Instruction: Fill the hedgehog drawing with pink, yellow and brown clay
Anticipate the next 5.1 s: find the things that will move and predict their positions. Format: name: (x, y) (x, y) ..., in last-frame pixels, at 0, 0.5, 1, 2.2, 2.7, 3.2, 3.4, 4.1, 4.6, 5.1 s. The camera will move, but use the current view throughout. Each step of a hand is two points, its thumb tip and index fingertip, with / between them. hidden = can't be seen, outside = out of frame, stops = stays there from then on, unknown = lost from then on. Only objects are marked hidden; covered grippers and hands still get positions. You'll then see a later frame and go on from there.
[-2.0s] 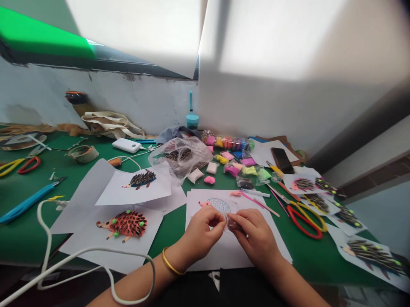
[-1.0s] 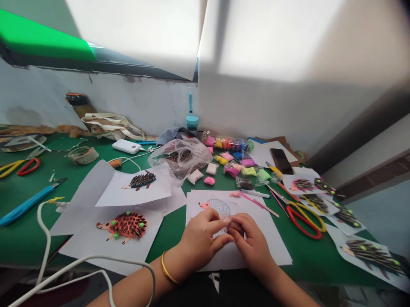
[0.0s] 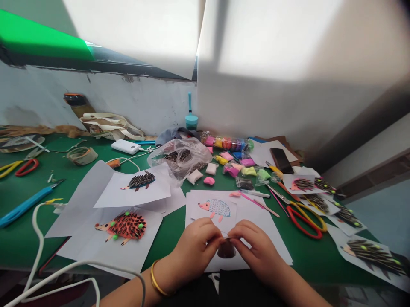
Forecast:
brown clay packet: (225, 247) (232, 199) (228, 186) stops
black clay packet: (244, 183) (244, 183) (242, 182) (225, 221) (227, 224) (249, 182) (247, 181) (250, 182) stops
left hand: (221, 239)/(221, 246) (219, 227)/(220, 214) (231, 263)/(232, 236) (218, 221)/(223, 216) (217, 218)/(220, 220) (212, 213)/(211, 215) (214, 213)/(212, 216) (215, 222)/(213, 219) (210, 234)/(213, 219) (210, 232)/(212, 227)
right hand: (233, 240)/(230, 246) (235, 197)/(230, 199) (244, 186)/(243, 177) (231, 223)/(225, 218) (225, 227)/(224, 219) (253, 186)/(248, 180) (254, 185)/(247, 175) (238, 217)/(235, 220) (239, 216)/(234, 215) (218, 229)/(211, 220)

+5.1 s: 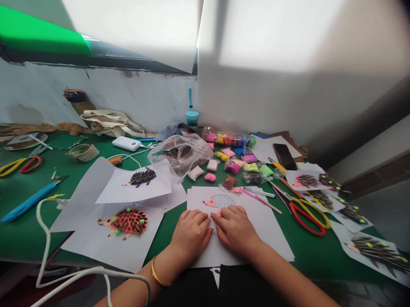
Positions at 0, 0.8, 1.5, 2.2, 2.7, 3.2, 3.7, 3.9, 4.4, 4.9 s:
pink sculpting tool: (254, 196) (254, 196) (254, 196) (254, 196) (254, 196) (254, 196) (254, 196) (254, 196) (254, 192) (244, 210)
tiny black clay strip: hidden (211, 219) (213, 219) (213, 219) (218, 221) (223, 223) stops
right hand: (219, 225)/(212, 216) (219, 225)/(213, 220) (220, 224)/(215, 219) (219, 224)/(214, 216) (221, 226)/(215, 220) (233, 227)/(228, 228) (244, 215)/(239, 213) (257, 200)/(254, 199) (262, 195)/(262, 197) (251, 213)/(244, 209)

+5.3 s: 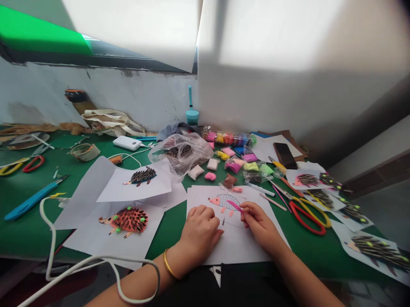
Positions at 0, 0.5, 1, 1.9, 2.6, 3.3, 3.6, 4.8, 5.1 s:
pink sculpting tool: (240, 210) (245, 213) (247, 211) (242, 217) (231, 223) stops
tiny black clay strip: (224, 221) (223, 220) (218, 211) (219, 212) (217, 214) (216, 215) (215, 218) (212, 211) (211, 211)
left hand: (221, 231)/(217, 227) (221, 221)/(219, 221) (215, 214)/(218, 211) (217, 214)/(219, 214) (214, 217)/(218, 212) (214, 216)/(219, 212) (210, 212)/(215, 209) (210, 217)/(212, 221) (209, 220)/(212, 222)
right hand: (245, 212)/(239, 209) (241, 218)/(237, 213) (246, 216)/(242, 212) (239, 220)/(233, 217) (232, 226)/(225, 225) (233, 228)/(225, 227) (234, 227)/(227, 225) stops

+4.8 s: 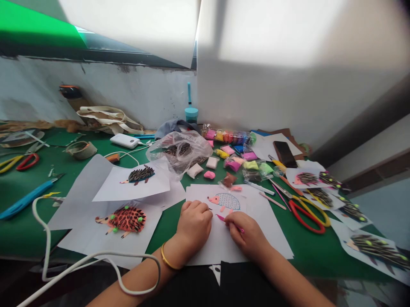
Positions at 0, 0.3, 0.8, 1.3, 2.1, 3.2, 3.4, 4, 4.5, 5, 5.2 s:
left hand: (209, 216)/(211, 220) (208, 219)/(211, 221) (212, 221)/(214, 222) (213, 221)/(218, 216) (214, 221)/(221, 214) (213, 221)/(219, 210) (213, 222)/(218, 216) (213, 222)/(218, 217) (213, 222)/(217, 218) (213, 222)/(217, 218) (213, 221)/(219, 213)

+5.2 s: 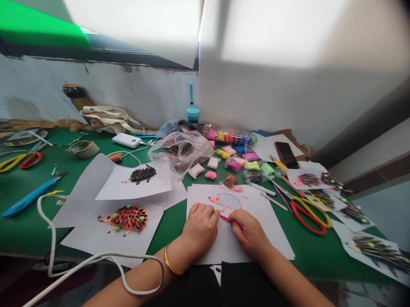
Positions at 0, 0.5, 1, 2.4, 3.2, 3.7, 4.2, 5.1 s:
pink sculpting tool: (231, 222) (236, 219) (237, 219) (237, 219) (236, 219) (254, 222) (238, 225) (238, 225)
left hand: (215, 221)/(220, 213) (216, 220)/(224, 210) (215, 220)/(225, 210) (210, 215)/(213, 215) (211, 213)/(211, 214) (210, 212)/(213, 213) (207, 217)/(210, 215) (208, 216)/(209, 219)
right hand: (235, 222)/(230, 225) (240, 219)/(235, 222) (240, 219)/(235, 222) (239, 219)/(235, 222) (237, 219)/(232, 224) (252, 228)/(244, 221) (237, 230)/(229, 224) (236, 229)/(229, 225)

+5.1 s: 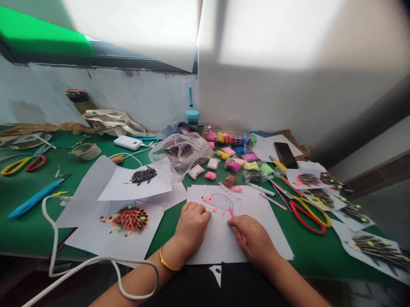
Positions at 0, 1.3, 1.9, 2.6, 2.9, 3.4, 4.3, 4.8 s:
pink sculpting tool: (237, 224) (236, 225) (224, 222) (221, 221) (216, 219) (235, 216) (242, 211) (248, 208)
left hand: (208, 216)/(209, 219) (209, 222)/(208, 217) (208, 219)/(209, 218) (208, 219)/(210, 219) (206, 216)/(209, 218) (205, 217)/(208, 218) (210, 226)/(215, 221) (211, 227)/(216, 220)
right hand: (235, 228)/(228, 225) (234, 226)/(227, 220) (224, 223)/(216, 219) (223, 223)/(215, 220) (220, 221)/(213, 219) (233, 216)/(227, 212) (240, 210)/(236, 204) (245, 210)/(241, 204)

